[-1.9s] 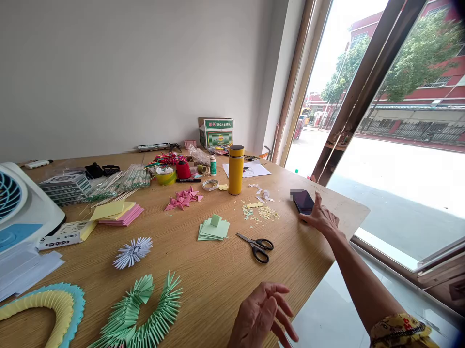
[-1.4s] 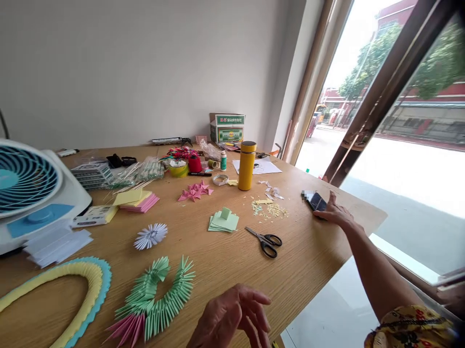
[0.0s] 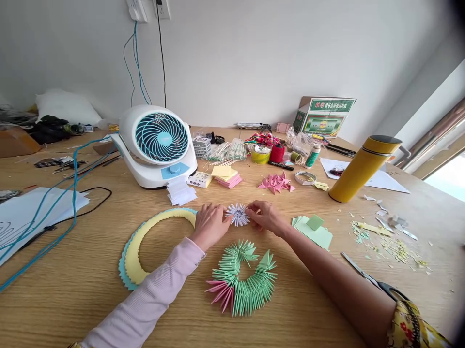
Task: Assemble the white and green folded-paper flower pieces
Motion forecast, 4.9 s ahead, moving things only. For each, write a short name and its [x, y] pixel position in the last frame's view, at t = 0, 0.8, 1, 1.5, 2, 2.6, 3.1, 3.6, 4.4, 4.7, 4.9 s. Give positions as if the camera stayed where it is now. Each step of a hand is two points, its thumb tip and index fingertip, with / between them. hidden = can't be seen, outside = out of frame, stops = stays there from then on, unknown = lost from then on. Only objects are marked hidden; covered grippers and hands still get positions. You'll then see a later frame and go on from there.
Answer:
white folded-paper flower: [237, 215] [240, 196] [241, 196] [242, 194] [245, 199] [244, 205] stops
left hand: [230, 215]/[227, 214] [246, 198]/[244, 192] [248, 198]/[243, 188] [249, 195]/[246, 186] [242, 205]/[245, 198] [233, 201]/[234, 212] [232, 205]/[236, 217] [235, 204]/[234, 210] [237, 203]/[234, 209] stops
right hand: [243, 212]/[246, 214] [247, 197]/[250, 194] [248, 195]/[250, 192] [249, 194]/[249, 189] [265, 200]/[257, 196] [267, 206]/[257, 206] [266, 208]/[256, 207] [269, 207]/[257, 204] [263, 209]/[256, 203] stops

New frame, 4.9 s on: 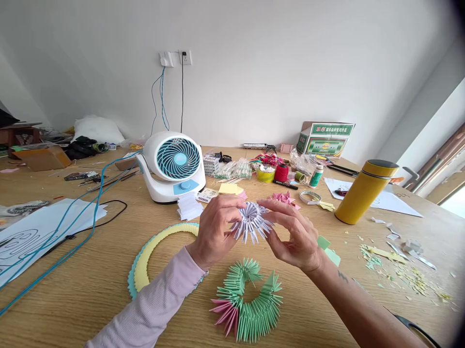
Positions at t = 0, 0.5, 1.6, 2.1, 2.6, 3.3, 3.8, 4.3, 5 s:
white folded-paper flower: [251, 221] [251, 221] [251, 206] [253, 215] stops
left hand: [246, 220]/[244, 222] [246, 221]/[243, 221] [255, 206]/[249, 195] [261, 210]/[259, 204] [263, 213]/[258, 199] [265, 212]/[261, 203] [265, 214]/[259, 198] [263, 214]/[256, 195] [255, 211]/[260, 202]
right hand: [268, 225]/[261, 219] [269, 225]/[261, 218] [262, 209]/[260, 199] [265, 202]/[258, 201] [265, 200]/[263, 207] [267, 198]/[267, 204] stops

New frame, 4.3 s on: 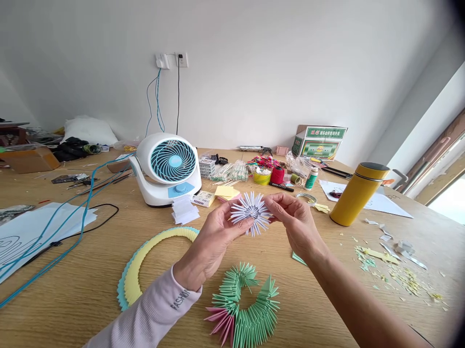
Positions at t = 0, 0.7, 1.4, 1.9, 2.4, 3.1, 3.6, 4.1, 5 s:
left hand: [260, 218]/[253, 198] [251, 215]/[256, 205] [245, 212]/[255, 205] [251, 216]/[256, 204] [251, 214]/[255, 206] [251, 212]/[255, 205] [252, 216]/[252, 203] [255, 216]/[252, 201] [257, 215]/[254, 203]
right hand: [264, 201]/[263, 206] [263, 201]/[262, 207] [262, 202]/[261, 208] [260, 203]/[259, 209] [256, 209]/[256, 208] stops

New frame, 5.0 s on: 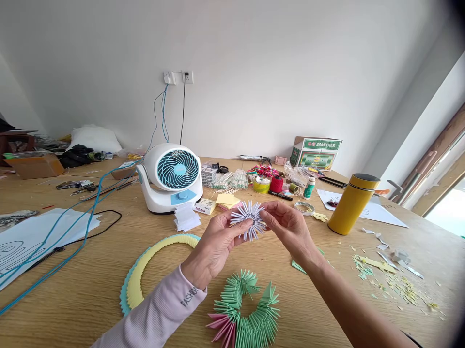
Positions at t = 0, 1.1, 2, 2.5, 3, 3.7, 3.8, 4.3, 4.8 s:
white folded-paper flower: [249, 219] [249, 220] [225, 227] [185, 246] [174, 253] [173, 265] [173, 265] [179, 263] [189, 256]
yellow and blue paper ring: [163, 276] [163, 276] [163, 276] [163, 276] [163, 276] [163, 276] [163, 276] [163, 276] [181, 273]
left hand: [258, 221]/[255, 210] [259, 221]/[255, 209] [224, 222]/[228, 220] [183, 244]/[189, 241] [163, 241]/[173, 246] [135, 242]/[152, 240] [134, 243]/[150, 241] [137, 245]/[146, 251] [157, 235]/[166, 237]
right hand: [259, 213]/[257, 212] [261, 211]/[256, 212] [236, 223]/[237, 220] [189, 244]/[193, 238] [180, 249]/[185, 244] [177, 259]/[182, 254] [177, 260]/[183, 255] [182, 258]/[187, 253] [193, 252]/[197, 247]

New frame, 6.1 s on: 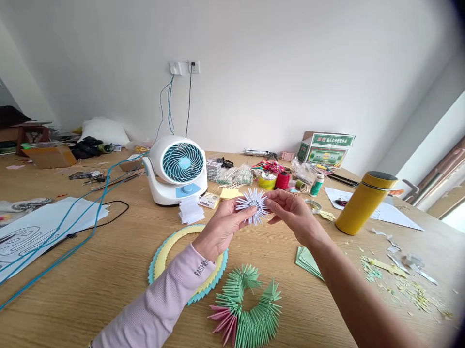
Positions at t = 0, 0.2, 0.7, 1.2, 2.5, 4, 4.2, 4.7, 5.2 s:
left hand: [263, 207]/[262, 199] [266, 208]/[263, 203] [265, 207]/[262, 205] [267, 209]/[265, 204] [268, 211]/[266, 204] [262, 207]/[262, 200] [261, 207]/[261, 201] [245, 195]/[256, 195] [256, 207]/[261, 201]
right hand: [263, 201]/[263, 203] [265, 203]/[265, 205] [264, 203]/[262, 207] [264, 203]/[263, 206] [265, 202]/[264, 205] [263, 209]/[261, 193] stops

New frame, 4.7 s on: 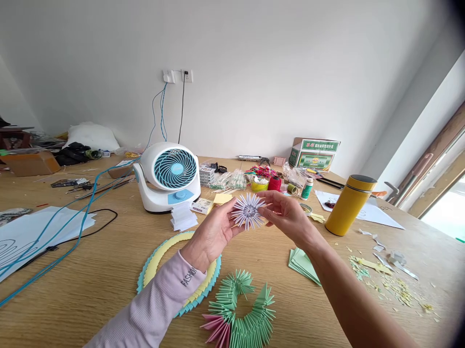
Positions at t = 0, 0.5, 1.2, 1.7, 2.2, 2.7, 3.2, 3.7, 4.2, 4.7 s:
left hand: [237, 200]/[248, 200] [248, 211]/[253, 205] [254, 209]/[252, 204] [258, 214]/[255, 206] [257, 213]/[255, 206] [256, 213]/[254, 206] [255, 214]/[253, 206] [251, 212]/[252, 204] stops
right hand: [257, 210]/[255, 198] [257, 210]/[254, 198] [257, 205]/[258, 204] [259, 206]/[262, 211] [259, 205]/[262, 210] [263, 201]/[265, 205] [266, 199]/[268, 201] [266, 205]/[267, 205] [267, 200]/[267, 201] [262, 201]/[259, 203]

